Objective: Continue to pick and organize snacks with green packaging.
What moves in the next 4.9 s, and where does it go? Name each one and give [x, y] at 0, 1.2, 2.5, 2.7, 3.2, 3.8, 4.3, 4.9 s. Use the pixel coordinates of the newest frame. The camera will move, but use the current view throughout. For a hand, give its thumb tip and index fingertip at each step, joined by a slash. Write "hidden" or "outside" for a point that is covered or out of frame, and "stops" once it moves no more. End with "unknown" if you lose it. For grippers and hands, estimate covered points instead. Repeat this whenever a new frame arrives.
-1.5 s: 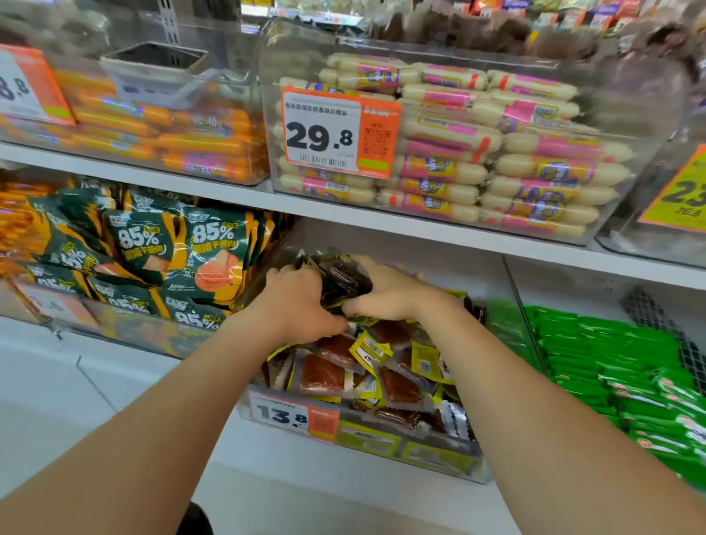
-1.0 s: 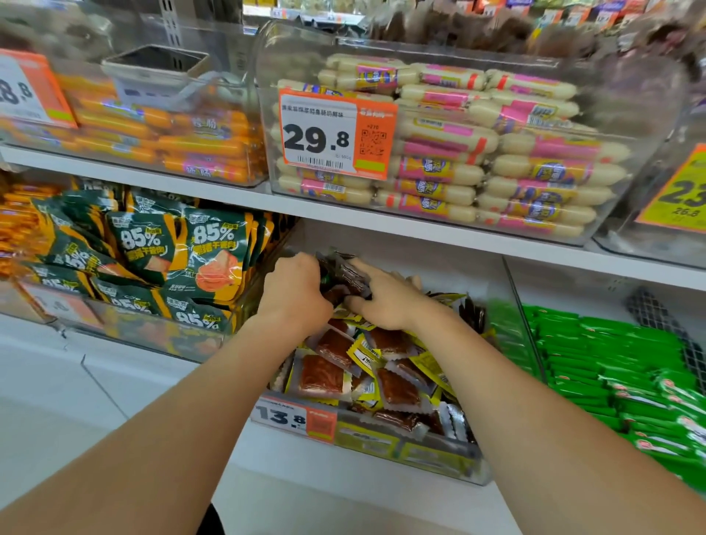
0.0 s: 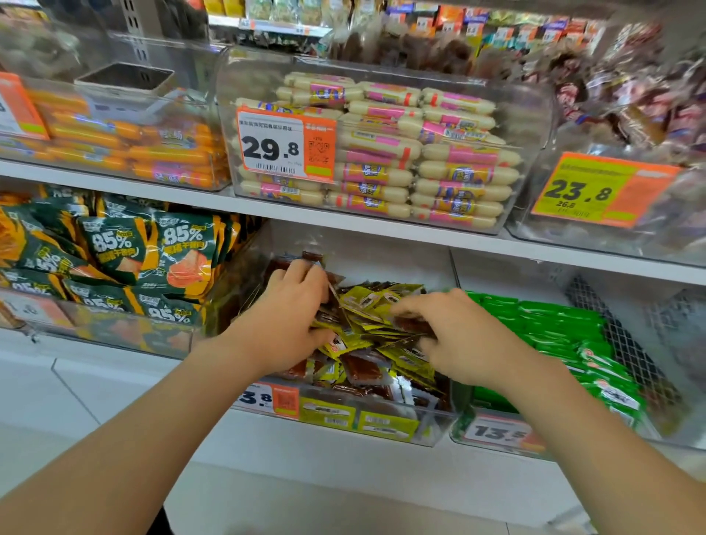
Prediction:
small stack of green snack packets: hidden hidden hidden [345, 310] [367, 322] [352, 285] [401, 302] [326, 297]
left hand: [339, 334]/[328, 297] [306, 324]/[307, 312] [316, 291]/[314, 296] [336, 314]/[330, 291] [316, 286]/[312, 295] [302, 252]/[296, 259] [330, 297]/[332, 261] [322, 283]/[320, 263]
right hand: [424, 338]/[385, 307] [372, 326]/[367, 312] [356, 306]/[378, 317] [360, 309]/[361, 314] [339, 316]/[343, 313] [372, 277]/[376, 280] [423, 282]/[417, 262] [408, 349]/[372, 332]

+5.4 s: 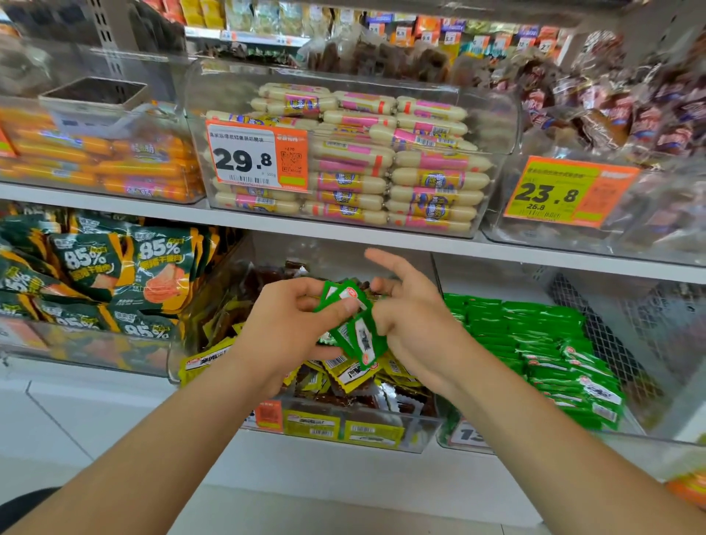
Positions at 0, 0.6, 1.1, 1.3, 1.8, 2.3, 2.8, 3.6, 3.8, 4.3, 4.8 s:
small stack of green snack packets: [355, 323] [361, 286] [507, 308] [593, 352] [583, 362] [583, 364] hidden hidden hidden hidden hidden
green snack packet: hidden hidden hidden hidden hidden hidden hidden hidden hidden [288, 281] [312, 306]
left hand: [356, 302]/[349, 300] [359, 333]/[364, 269] [466, 363]/[487, 292] [546, 398]/[546, 394] [580, 400]/[556, 399] [578, 397]/[550, 409] [564, 391]/[555, 390] [248, 375]/[225, 304] [236, 350]/[251, 305] [227, 358]/[241, 272] [302, 307]/[297, 305]
right hand: [367, 327]/[357, 256] [366, 283]/[362, 290] [507, 313]/[509, 306] [611, 367]/[621, 365] [620, 398]/[612, 379] [622, 407]/[610, 357] [598, 368]/[601, 355] [295, 312]/[295, 278] [312, 300]/[297, 271] [298, 273]/[294, 272] [322, 294]/[330, 295]

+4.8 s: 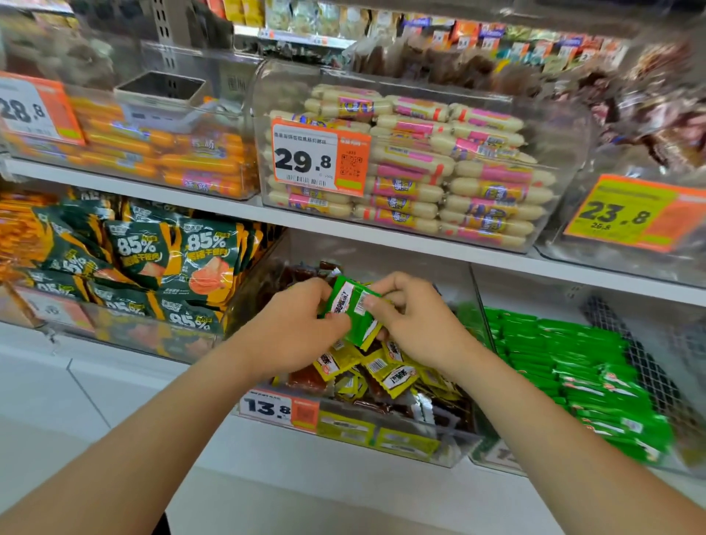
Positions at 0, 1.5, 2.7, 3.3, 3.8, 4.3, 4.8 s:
green snack packet: [354, 310] [639, 404] hidden hidden hidden hidden hidden
bunch of green snack packets: hidden hidden hidden hidden [314, 315] [313, 330] [312, 316]
left hand: [346, 311]/[341, 308] [605, 432]/[577, 430] [223, 332]/[245, 312] [220, 331]/[238, 312] [212, 326]/[229, 294] [290, 343]/[304, 296] [299, 313]/[325, 290]
right hand: [365, 298]/[372, 300] [679, 441]/[679, 420] [230, 378]/[252, 326] [254, 367]/[275, 342] [304, 326]/[317, 297] [352, 316]/[358, 289] [355, 320]/[374, 310]

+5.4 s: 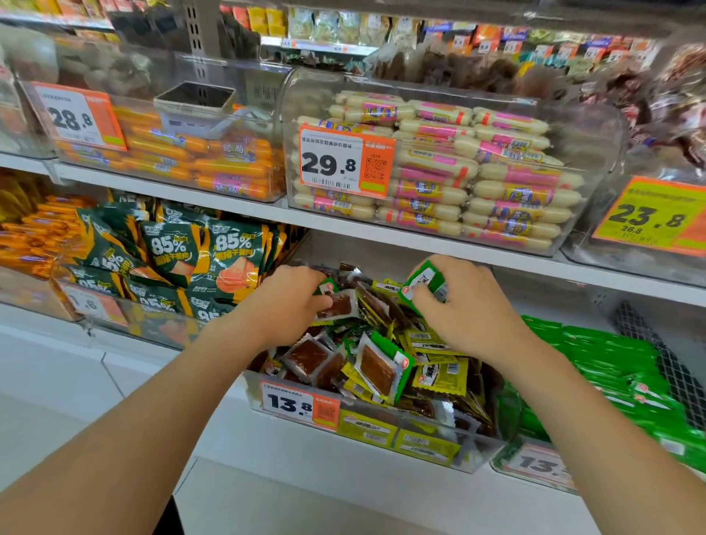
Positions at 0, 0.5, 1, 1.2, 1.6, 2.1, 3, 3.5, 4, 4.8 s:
bunch of green snack packets: [331, 298] [342, 328] [335, 323] [325, 307] [361, 309] [313, 293] [304, 299] [330, 306] [347, 302] [312, 290]
left hand: [328, 295]/[320, 290] [346, 334]/[361, 315] [330, 318]/[334, 323] [316, 296]/[324, 293] [351, 287]/[367, 291] [294, 290]/[300, 271] [286, 301]/[292, 291] [325, 302]/[324, 289] [338, 297]/[352, 280] [306, 303]/[303, 259]
right hand: [413, 281]/[414, 290] [363, 387]/[387, 359] [380, 390]/[368, 355] [392, 335]/[372, 321] [366, 292]/[381, 280] [369, 346]/[342, 330] [373, 305]/[364, 293] [394, 305]/[398, 299] [365, 334]/[353, 307] [363, 335]/[360, 333]

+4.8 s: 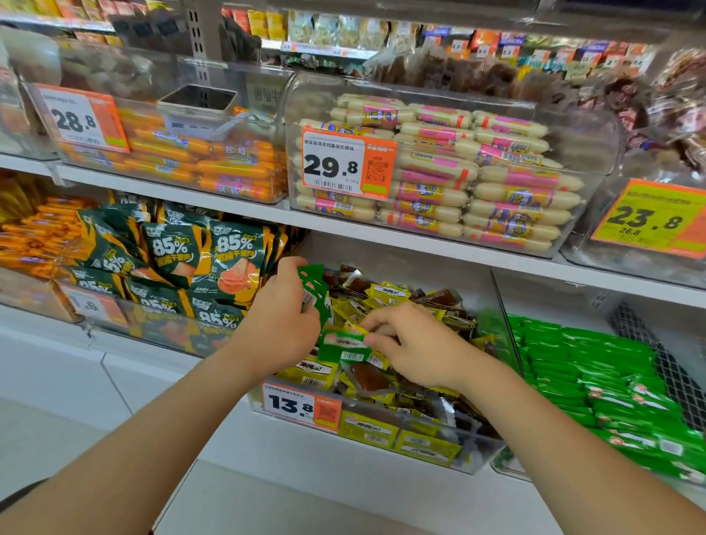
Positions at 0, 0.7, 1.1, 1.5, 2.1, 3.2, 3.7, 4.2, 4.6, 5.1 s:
bunch of green snack packets: [313, 291] [340, 313] [320, 294] [324, 302] [356, 307] [378, 314] [375, 290] [398, 290] [455, 324] [665, 370]
yellow snack packet: [356, 330] [376, 294] [399, 312] hidden hidden hidden hidden hidden hidden hidden
left hand: [307, 304]/[305, 260] [345, 297]/[330, 275] [317, 301]/[313, 253] [324, 304]/[321, 258] [347, 290]/[359, 261] [358, 303]/[367, 265] [350, 286]/[367, 244] [378, 261]/[409, 254] [465, 281]/[485, 282] [656, 343]/[652, 332]
right hand: [364, 336]/[360, 334] [368, 299]/[371, 295] [409, 312]/[394, 300] [366, 348]/[354, 338] [366, 304]/[359, 295] [383, 314]/[392, 259] [375, 300]/[393, 261] [386, 304]/[399, 262] [439, 350]/[467, 280] [660, 392]/[660, 345]

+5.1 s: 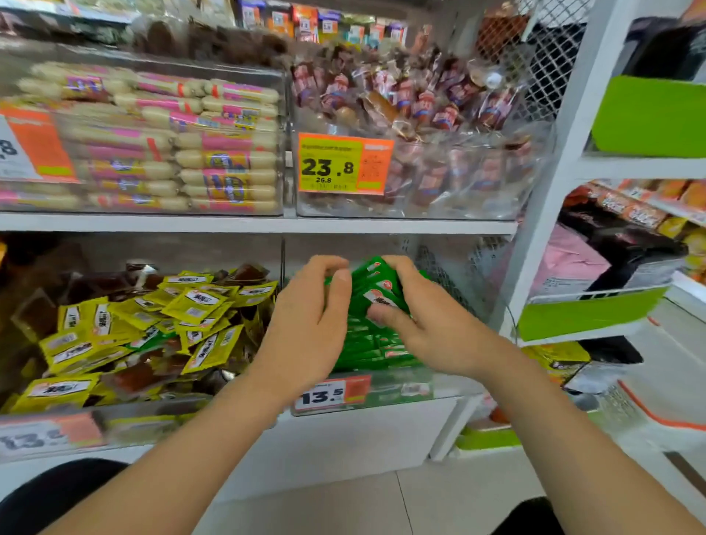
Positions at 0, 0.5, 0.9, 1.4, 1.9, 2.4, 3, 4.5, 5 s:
bunch of green snack packets: [373, 289] [445, 346] [445, 344] hidden hidden hidden hidden hidden hidden
left hand: [346, 270]/[354, 261] [415, 362]/[404, 366] [415, 364]/[401, 373] [285, 301]/[278, 315] [124, 366]/[129, 318] [124, 360]/[132, 318] [120, 350]/[189, 312] [30, 370]/[48, 356] [30, 325]/[55, 293]
right hand: [370, 308]/[370, 270] [455, 366]/[433, 330] [445, 371]/[435, 329] [330, 314]/[306, 329] [143, 336]/[137, 328] [153, 336]/[149, 290] [213, 283]/[202, 266] [115, 344]/[163, 338] [99, 369]/[143, 345]

